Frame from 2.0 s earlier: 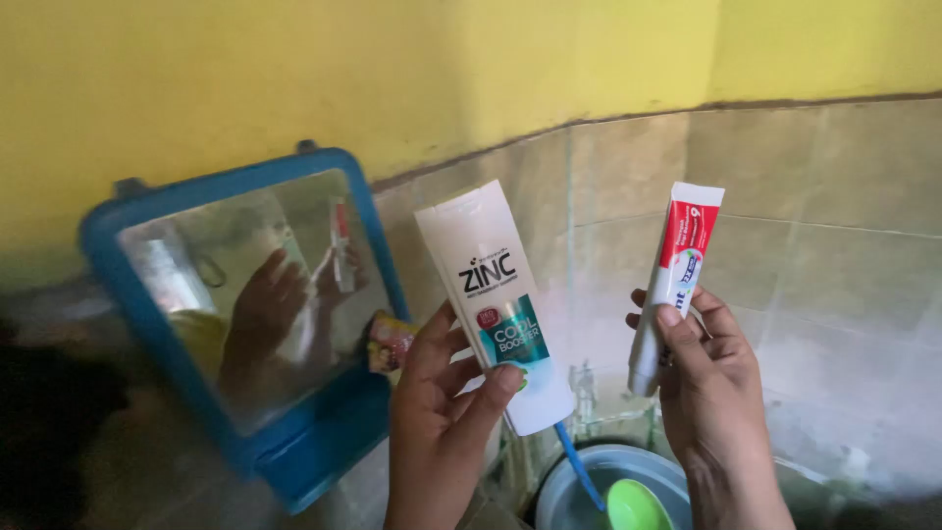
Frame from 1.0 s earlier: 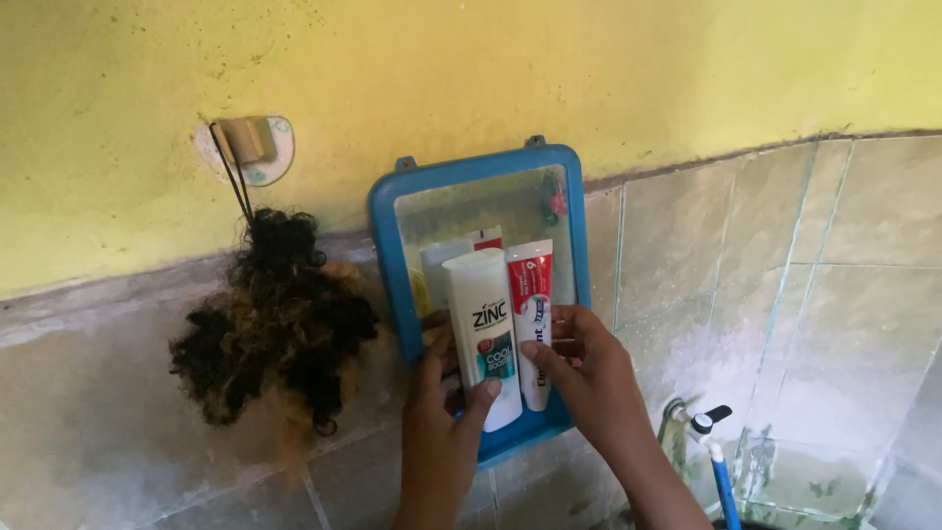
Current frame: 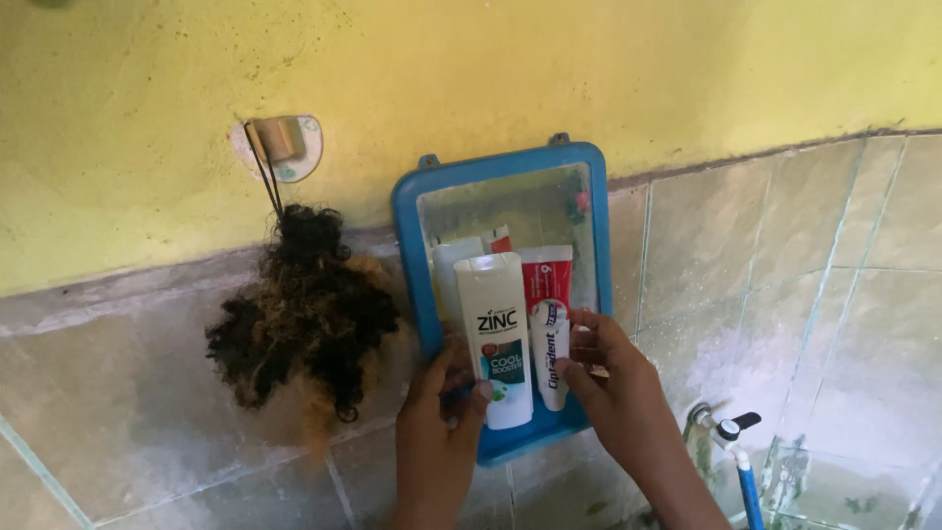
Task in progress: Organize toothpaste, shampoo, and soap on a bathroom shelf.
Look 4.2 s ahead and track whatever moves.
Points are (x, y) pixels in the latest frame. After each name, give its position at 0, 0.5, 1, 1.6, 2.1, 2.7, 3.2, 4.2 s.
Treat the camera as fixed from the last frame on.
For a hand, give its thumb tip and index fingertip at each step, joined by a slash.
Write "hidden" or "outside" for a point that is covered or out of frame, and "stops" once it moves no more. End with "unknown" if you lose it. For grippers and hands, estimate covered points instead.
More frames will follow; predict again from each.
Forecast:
white Zinc shampoo bottle: (496, 340) (501, 331) (507, 331) (534, 328) (550, 282) (570, 305) (567, 307) (640, 294)
red and white Ciptadent toothpaste tube: (549, 325) (552, 317) (559, 318) (596, 309) (584, 319) (510, 331) (503, 322) (554, 298)
left hand: (482, 391)/(457, 343) (490, 378)/(461, 332) (498, 377)/(470, 336) (534, 374)/(502, 327) (546, 358)/(523, 320) (501, 360)/(487, 332) (515, 365)/(489, 332) (565, 345)/(549, 329)
right hand: (563, 364)/(568, 319) (565, 359)/(573, 318) (562, 349)/(572, 311) (593, 344)/(600, 315) (583, 356)/(600, 315) (535, 373)/(535, 330) (557, 358)/(610, 292) (615, 344)/(637, 312)

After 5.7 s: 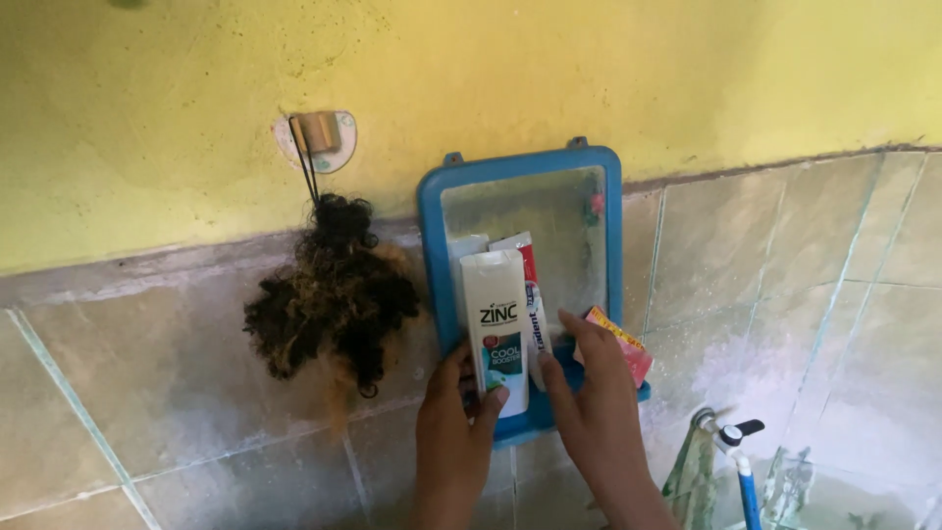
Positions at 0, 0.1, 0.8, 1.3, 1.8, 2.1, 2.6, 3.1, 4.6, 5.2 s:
white Zinc shampoo bottle: (497, 333) (495, 336) (496, 337) (500, 339) (499, 335) (500, 330) (501, 333) (560, 403) stops
red and white Ciptadent toothpaste tube: (533, 309) (533, 309) (462, 325) (540, 318) (555, 327) (552, 322) (550, 325) (606, 399) stops
left hand: (502, 390)/(467, 341) (501, 391)/(465, 345) (501, 396)/(473, 354) (503, 396)/(473, 356) (504, 393)/(471, 355) (500, 391)/(468, 346) (490, 393)/(463, 352) (442, 399)/(429, 369) (265, 315)/(235, 255) (293, 309)/(248, 241)
right hand: (547, 360)/(567, 315) (541, 350)/(568, 300) (534, 364)/(528, 332) (539, 347)/(550, 327) (549, 362)/(573, 322) (547, 358)/(568, 320) (550, 366)/(560, 331) (578, 346)/(616, 294) (273, 335)/(281, 259) (305, 321)/(329, 222)

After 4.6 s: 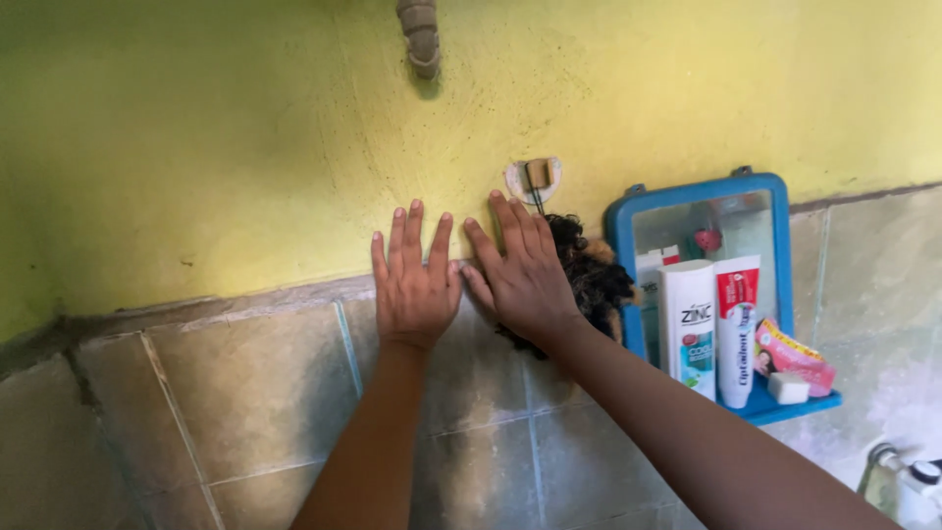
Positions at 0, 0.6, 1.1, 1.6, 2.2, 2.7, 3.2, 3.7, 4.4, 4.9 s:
left hand: (454, 264)/(444, 217) (468, 265)/(444, 215) (475, 268)/(438, 216) (476, 268)/(439, 218) (473, 271)/(437, 221) (474, 271)/(438, 221) (469, 279)/(479, 234) (515, 296)/(537, 242) (498, 309)/(547, 260) (503, 308)/(544, 258)
right hand: (466, 268)/(473, 217) (482, 265)/(504, 192) (481, 268)/(514, 189) (481, 266)/(517, 193) (478, 266)/(517, 194) (476, 266)/(515, 194) (513, 248)/(541, 203) (531, 297)/(557, 246) (556, 317)/(548, 290) (556, 322)/(550, 303)

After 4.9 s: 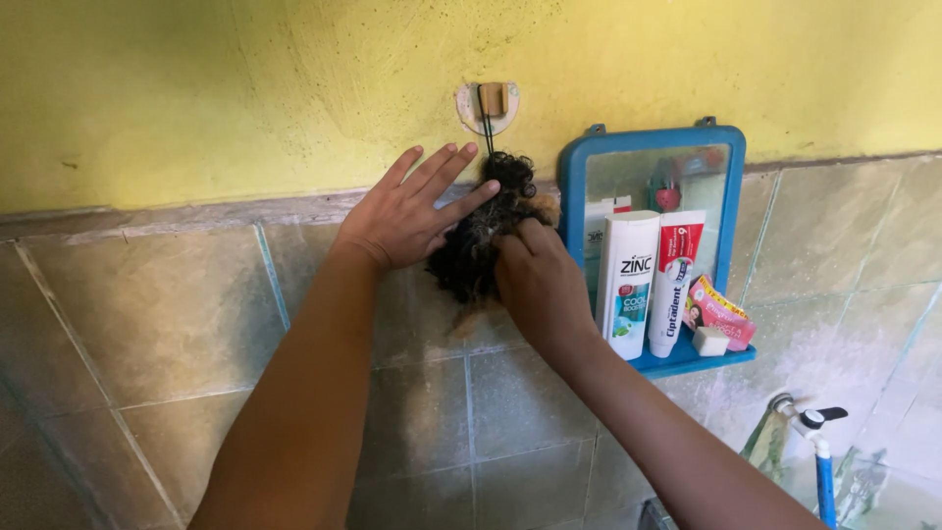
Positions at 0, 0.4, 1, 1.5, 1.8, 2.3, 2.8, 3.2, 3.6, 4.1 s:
right hand: (502, 257)/(498, 235) (501, 254)/(498, 245) (501, 230)/(497, 223) (503, 224)/(499, 217) (498, 250)/(496, 243) (495, 241)/(493, 234) (494, 227)/(490, 220) (491, 233)/(493, 230) (493, 230)/(493, 226) (499, 217)/(493, 207)

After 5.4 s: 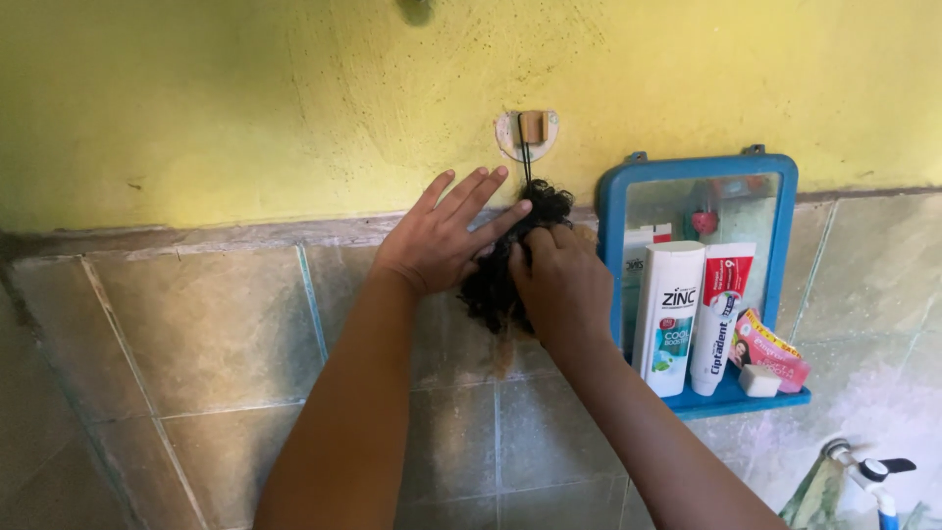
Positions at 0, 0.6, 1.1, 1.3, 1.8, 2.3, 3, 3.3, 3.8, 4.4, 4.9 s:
white Zinc shampoo bottle: (670, 318) (670, 318) (670, 318) (670, 318) (670, 318) (670, 318) (760, 283) (787, 269) (823, 273) (789, 274) (813, 232)
red and white Ciptadent toothpaste tube: (718, 318) (718, 318) (718, 318) (718, 318) (718, 318) (718, 318) (774, 289) (800, 257) (701, 288) (672, 304) (679, 300)
left hand: (482, 265)/(530, 203) (485, 266)/(531, 203) (492, 259)/(532, 211) (487, 268)/(534, 205) (493, 249)/(531, 199) (685, 182)/(700, 158) (788, 235)/(792, 192) (824, 222)/(827, 182) (770, 174)/(750, 192) (708, 230)/(708, 218) (730, 216)/(721, 207)
right hand: (514, 247)/(534, 253) (505, 243)/(522, 248) (542, 287)/(544, 273) (533, 234)/(537, 212) (577, 283)/(574, 259) (812, 245)/(809, 193) (860, 229)/(833, 213) (890, 191)/(864, 181) (769, 219)/(759, 207) (783, 218)/(769, 168) (811, 192)/(815, 157)

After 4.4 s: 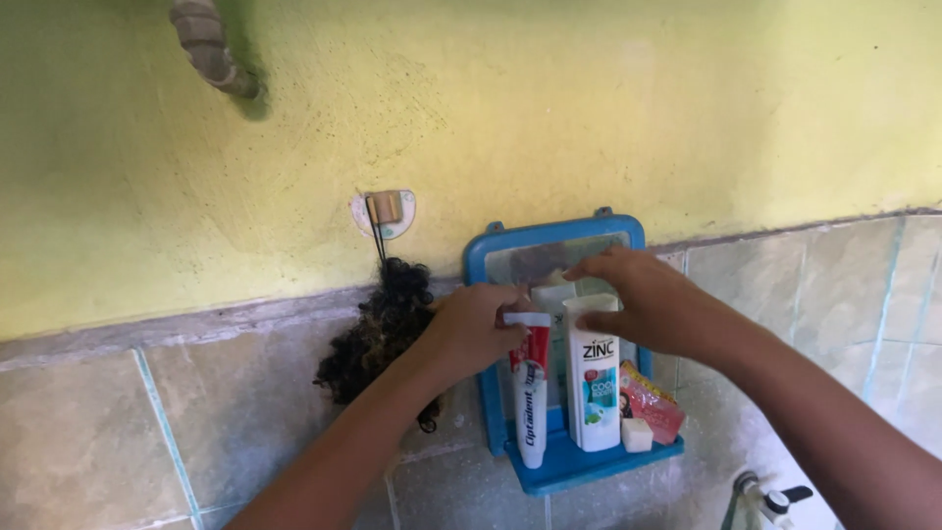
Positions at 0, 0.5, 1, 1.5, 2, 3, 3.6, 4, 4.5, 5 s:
white Zinc shampoo bottle: (595, 371) (608, 331) (654, 323) (583, 362) (547, 377) (556, 379) (580, 372) (604, 374) (605, 372) (616, 355)
red and white Ciptadent toothpaste tube: (530, 387) (538, 381) (582, 359) (590, 367) (598, 376) (611, 354) (606, 374) (558, 385) (545, 382) (553, 381)
left hand: (523, 336)/(525, 322) (545, 318)/(540, 308) (586, 298)/(581, 286) (551, 277)/(563, 271) (529, 342)/(535, 288) (557, 336)/(551, 300) (580, 308)/(579, 283) (542, 325)/(545, 308) (541, 322)/(542, 308) (554, 321)/(555, 308)
right hand: (582, 321)/(569, 274) (595, 300)/(602, 264) (640, 283)/(641, 241) (576, 328)/(561, 278) (547, 334)/(531, 299) (615, 307)/(614, 301) (617, 309)/(609, 312) (560, 322)/(552, 314) (588, 299)/(583, 276) (609, 310)/(603, 277)

